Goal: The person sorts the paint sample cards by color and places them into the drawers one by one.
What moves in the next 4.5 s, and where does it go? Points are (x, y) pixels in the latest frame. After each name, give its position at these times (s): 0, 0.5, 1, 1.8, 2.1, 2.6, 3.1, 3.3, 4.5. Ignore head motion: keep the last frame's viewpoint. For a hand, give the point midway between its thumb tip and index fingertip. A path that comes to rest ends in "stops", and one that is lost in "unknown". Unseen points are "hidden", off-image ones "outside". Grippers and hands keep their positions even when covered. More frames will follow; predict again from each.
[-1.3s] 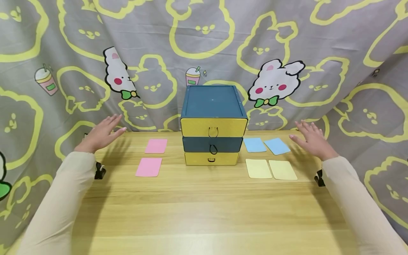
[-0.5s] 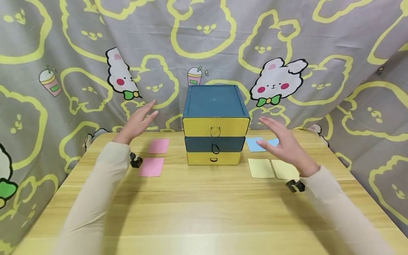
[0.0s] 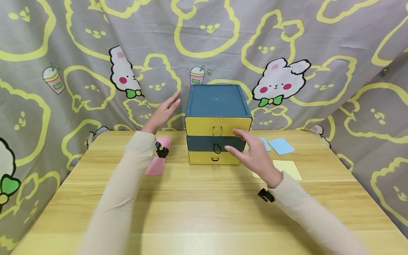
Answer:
yellow drawer with loop handle: (218, 127) (218, 127) (218, 127) (218, 126) (218, 127) (219, 133) (221, 147) (220, 152) (221, 158)
left hand: (179, 94) (190, 91) (191, 92) unknown
right hand: (229, 140) (217, 136) (216, 135) (217, 132) (219, 132) (222, 140) (224, 156) (225, 161) (268, 169)

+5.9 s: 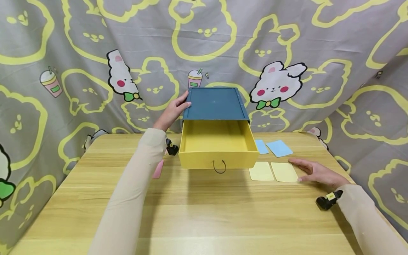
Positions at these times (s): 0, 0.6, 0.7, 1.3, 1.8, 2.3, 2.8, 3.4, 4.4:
pale yellow paint sample card: (285, 172) (285, 172) (285, 172) (285, 170) (285, 160) (283, 146) (280, 132) (243, 132) (232, 145)
right hand: (296, 171) (295, 172) (295, 172) (297, 170) (297, 161) (295, 148) (293, 133) (258, 130) (260, 135)

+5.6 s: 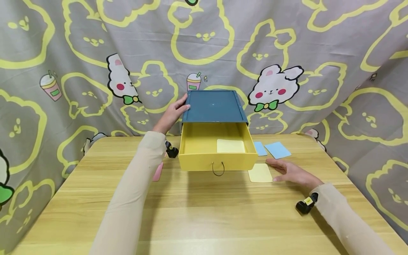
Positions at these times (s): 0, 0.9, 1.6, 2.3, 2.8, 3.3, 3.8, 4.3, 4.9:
pale yellow paint sample card: (260, 173) (260, 172) (259, 166) (273, 127) (241, 131) (225, 140) (225, 146) stops
right hand: (271, 170) (268, 172) (268, 166) (286, 130) (256, 130) (238, 136) (242, 150) (222, 174) (218, 170)

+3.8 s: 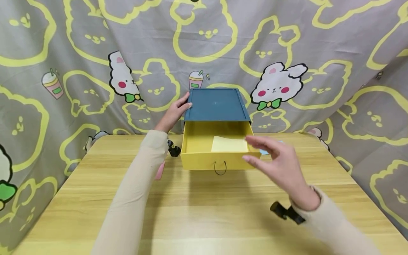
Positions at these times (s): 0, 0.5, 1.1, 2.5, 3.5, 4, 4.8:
yellow drawer with loop handle: (221, 161) (221, 161) (220, 159) (217, 130) stops
dark blue drawer with loop handle: hidden hidden hidden (215, 147) (216, 147) (216, 151) (218, 181)
right hand: (245, 149) (224, 174) (220, 170) (218, 135) (215, 153) (217, 157) (219, 190)

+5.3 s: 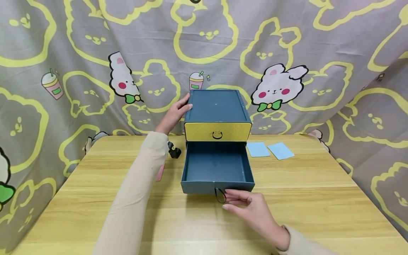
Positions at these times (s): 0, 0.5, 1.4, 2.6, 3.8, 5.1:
light blue paint sample card: (281, 151) (281, 151) (281, 150) (282, 146) (233, 161) (227, 173)
right hand: (225, 200) (273, 177) (288, 151) (290, 149) (243, 161) (269, 147)

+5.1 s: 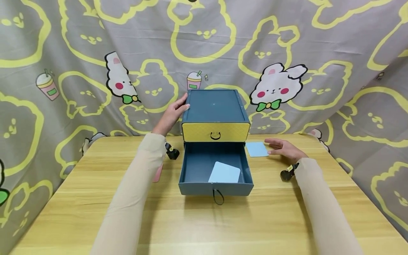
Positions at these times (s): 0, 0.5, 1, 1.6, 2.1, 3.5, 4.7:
light blue paint sample card: (257, 149) (257, 149) (256, 149) (258, 148) (263, 145) (222, 170) (218, 164)
right hand: (268, 147) (265, 149) (264, 150) (266, 149) (272, 146) (231, 158) (220, 203)

